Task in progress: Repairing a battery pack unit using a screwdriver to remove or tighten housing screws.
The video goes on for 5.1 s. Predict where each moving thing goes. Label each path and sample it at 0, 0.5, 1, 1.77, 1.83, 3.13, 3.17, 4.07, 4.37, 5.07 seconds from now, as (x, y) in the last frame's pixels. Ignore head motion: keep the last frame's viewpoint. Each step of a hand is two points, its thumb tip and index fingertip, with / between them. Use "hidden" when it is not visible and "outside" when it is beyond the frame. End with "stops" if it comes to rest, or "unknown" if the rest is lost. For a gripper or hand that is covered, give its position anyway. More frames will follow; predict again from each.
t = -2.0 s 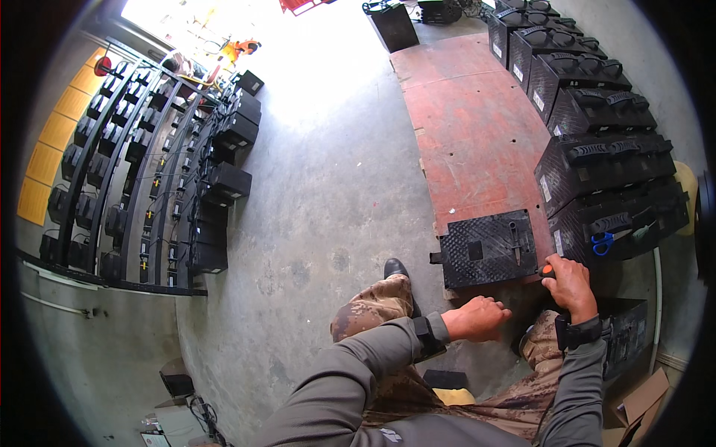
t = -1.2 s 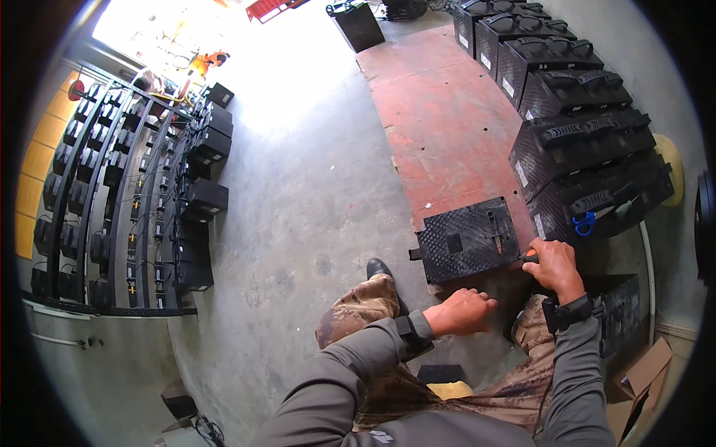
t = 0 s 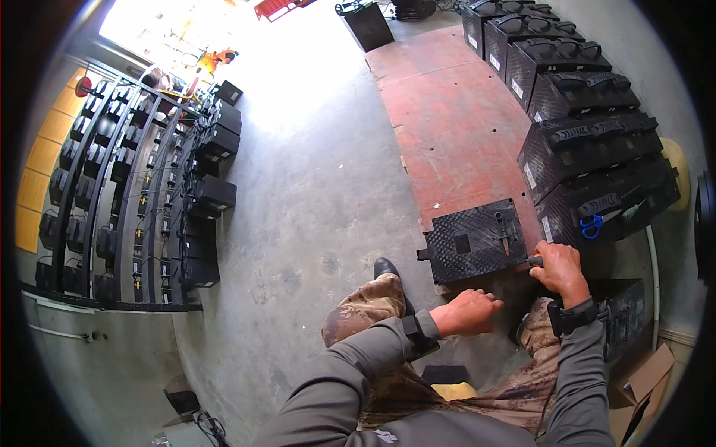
black and orange screwdriver: (534, 261) (534, 259) (531, 257) (529, 260) (528, 258) (528, 256) (528, 256) (557, 239) (548, 242) (534, 258)
right hand: (532, 271)/(541, 257) (529, 265)/(541, 256) (524, 262)/(538, 254) (517, 264)/(536, 256) (519, 264)/(536, 255) (518, 262)/(536, 252) (518, 262)/(535, 253) (555, 237)/(564, 231) (543, 247)/(551, 235) (531, 262)/(541, 249)

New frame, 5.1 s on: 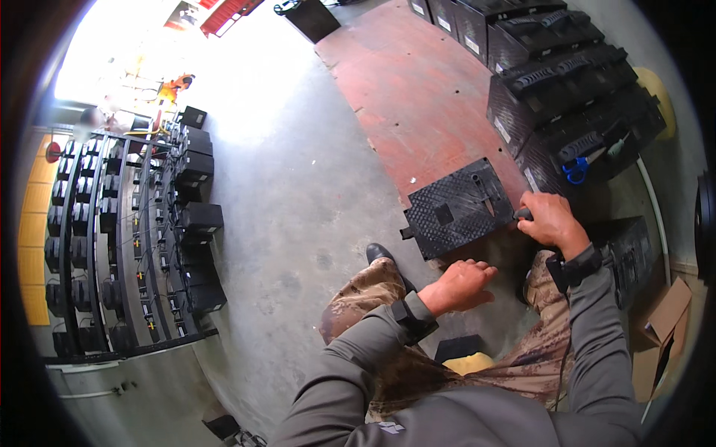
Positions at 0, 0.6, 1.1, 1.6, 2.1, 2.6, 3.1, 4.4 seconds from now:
left hand: (485, 300)/(493, 271) (486, 299)/(492, 270) (485, 299)/(491, 269) (485, 300)/(491, 270) (488, 298)/(494, 271) (484, 287)/(487, 266) (485, 285)/(489, 258) (484, 296)/(490, 266)

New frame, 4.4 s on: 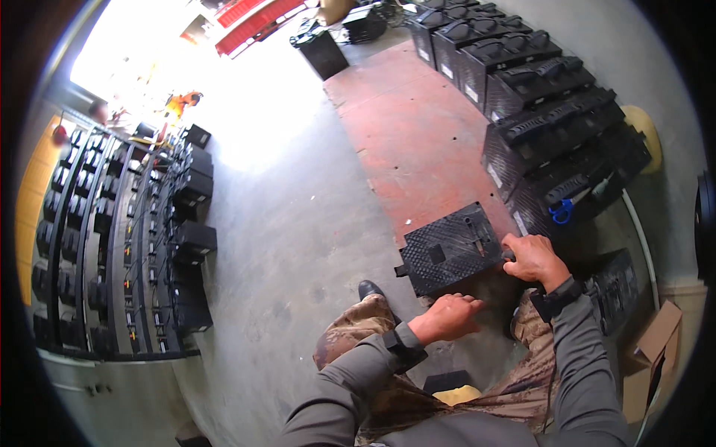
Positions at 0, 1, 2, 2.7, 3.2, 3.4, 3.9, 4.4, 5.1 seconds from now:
black and orange screwdriver: (507, 253) (506, 252) (507, 257) (505, 256) (506, 257) (505, 256) (507, 259) (504, 255) (539, 204)
right hand: (507, 262)/(510, 248) (501, 258)/(511, 249) (511, 263)/(510, 253) (503, 263)/(509, 251) (507, 264)/(511, 253) (503, 262)/(510, 252) (511, 266)/(512, 253) (502, 260)/(511, 249) (535, 207)/(545, 198)

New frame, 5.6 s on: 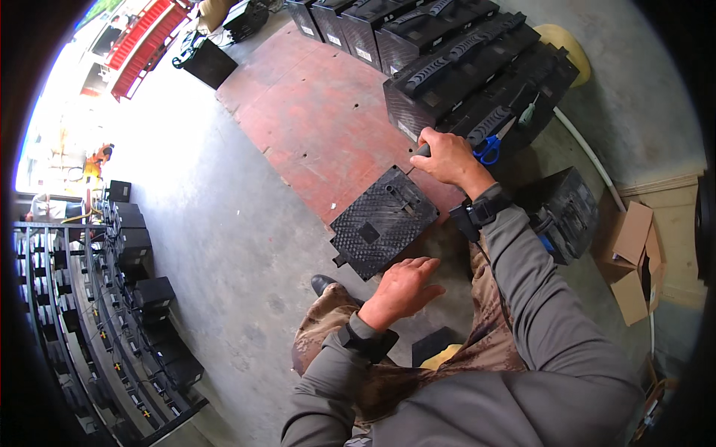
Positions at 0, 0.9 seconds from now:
black and orange screwdriver: (421, 154) (391, 152)
left hand: (439, 291)/(436, 260) (431, 276)/(424, 246)
right hand: (412, 156)/(423, 140) (392, 156)/(382, 135)

